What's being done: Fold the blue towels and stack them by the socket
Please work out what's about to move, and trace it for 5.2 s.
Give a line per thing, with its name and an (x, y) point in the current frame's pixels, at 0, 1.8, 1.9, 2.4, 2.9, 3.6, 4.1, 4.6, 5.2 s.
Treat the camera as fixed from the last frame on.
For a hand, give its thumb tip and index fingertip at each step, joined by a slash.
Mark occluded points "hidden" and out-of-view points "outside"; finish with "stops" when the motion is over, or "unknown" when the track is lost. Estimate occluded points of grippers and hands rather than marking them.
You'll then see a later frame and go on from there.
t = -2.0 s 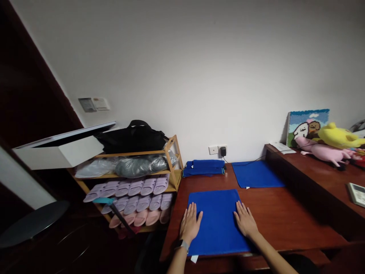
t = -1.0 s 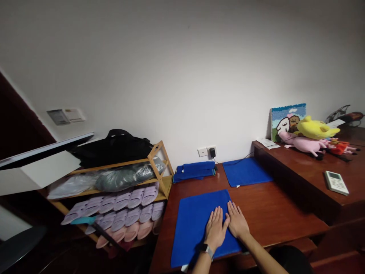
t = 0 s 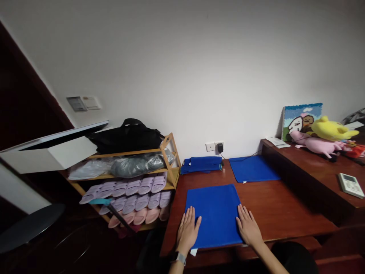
left hand: (200, 218)/(195, 206) (195, 230)/(191, 216) (198, 228)/(193, 215) (241, 236)/(239, 218) (196, 238)/(192, 222) (194, 239)/(193, 223) (238, 215)/(235, 203) (198, 214)/(194, 204) (196, 215)/(191, 205)
right hand: (237, 218)/(238, 207) (238, 229)/(239, 216) (238, 229)/(239, 215) (239, 230)/(238, 217) (239, 229)/(240, 215) (235, 210)/(236, 201) (235, 213)/(234, 202) (235, 211)/(236, 201) (232, 200)/(233, 192)

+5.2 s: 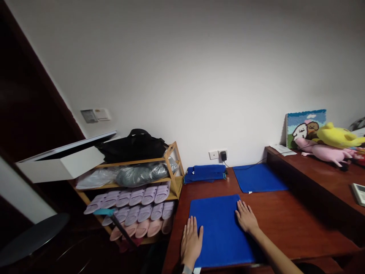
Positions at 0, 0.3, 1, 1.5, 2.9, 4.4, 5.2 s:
left hand: (200, 227)/(195, 216) (211, 219)/(205, 209) (200, 214)/(194, 206) (199, 215)/(193, 207) (200, 207)/(196, 200) (232, 203)/(230, 195) (199, 205)/(194, 198)
right hand: (237, 211)/(238, 202) (236, 210)/(238, 201) (237, 210)/(238, 201) (234, 203)/(236, 195) stops

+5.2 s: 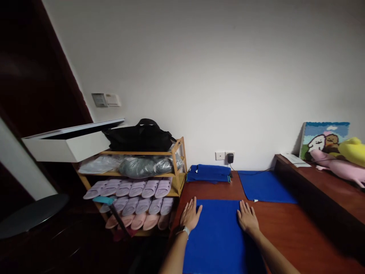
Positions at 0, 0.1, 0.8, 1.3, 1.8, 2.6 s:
left hand: (202, 206)/(196, 197) (201, 206)/(196, 197) (229, 216)/(226, 204) (214, 237)/(208, 222) unknown
right hand: (239, 211)/(241, 202) (239, 214)/(241, 205) (243, 225)/(243, 213) unknown

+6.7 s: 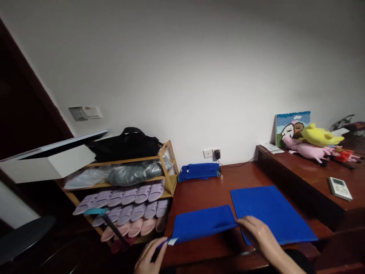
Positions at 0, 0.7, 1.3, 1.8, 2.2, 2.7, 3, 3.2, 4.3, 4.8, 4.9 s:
small blue towel with white tag: (204, 225) (258, 222) (266, 187) (267, 208) (267, 212) (265, 213) (266, 212) (260, 202) (250, 176) stops
large blue towel with green trim: (201, 171) (201, 171) (201, 171) (201, 171) (201, 171) (201, 171) (201, 171) (201, 171) (200, 171) (201, 199) (207, 209)
left hand: (164, 244)/(165, 237) (213, 192)/(214, 192) (246, 201)/(249, 202) (249, 231)/(256, 231) (249, 238)/(253, 242) (222, 224)/(227, 222) (189, 208)/(190, 204) (186, 208)/(187, 203) (184, 213)/(187, 206) stops
right hand: (244, 228)/(234, 223) (292, 188)/(285, 184) (308, 193)/(302, 190) (310, 232)/(307, 229) (312, 233)/(306, 232) (282, 220)/(279, 214) (253, 215)/(254, 205) (250, 205)/(251, 196) (215, 179)/(212, 172) (215, 213)/(214, 210) (217, 236)/(217, 227)

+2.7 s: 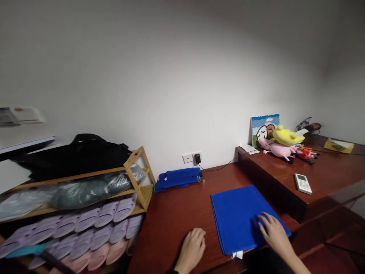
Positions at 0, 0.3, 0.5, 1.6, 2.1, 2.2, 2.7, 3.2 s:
small blue towel with white tag: (244, 218) (245, 216) (240, 206) (231, 179) stops
large blue towel with green trim: (179, 179) (179, 179) (179, 179) (179, 180) (178, 213) (182, 225) (180, 239) (182, 244)
left hand: (200, 239)/(206, 235) (164, 226)/(167, 219) (161, 225)/(163, 219) (159, 232)/(163, 222) (159, 230)/(163, 221) (159, 229)/(163, 222) (182, 271)/(184, 258) (185, 271)/(189, 270)
right hand: (259, 224)/(257, 217) (233, 222)/(234, 210) (231, 211)/(231, 201) (196, 187)/(193, 179) (194, 226)/(193, 223) (195, 254)/(195, 242) outside/(184, 269) (192, 273)/outside

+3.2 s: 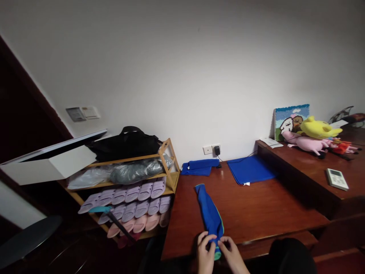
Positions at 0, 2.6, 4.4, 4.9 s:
large blue towel with green trim: (210, 217) (209, 213) hidden (222, 171)
left hand: (213, 238)/(215, 239) (213, 234)/(214, 231) unknown
right hand: (220, 240)/(220, 243) (213, 261)/(209, 261) unknown

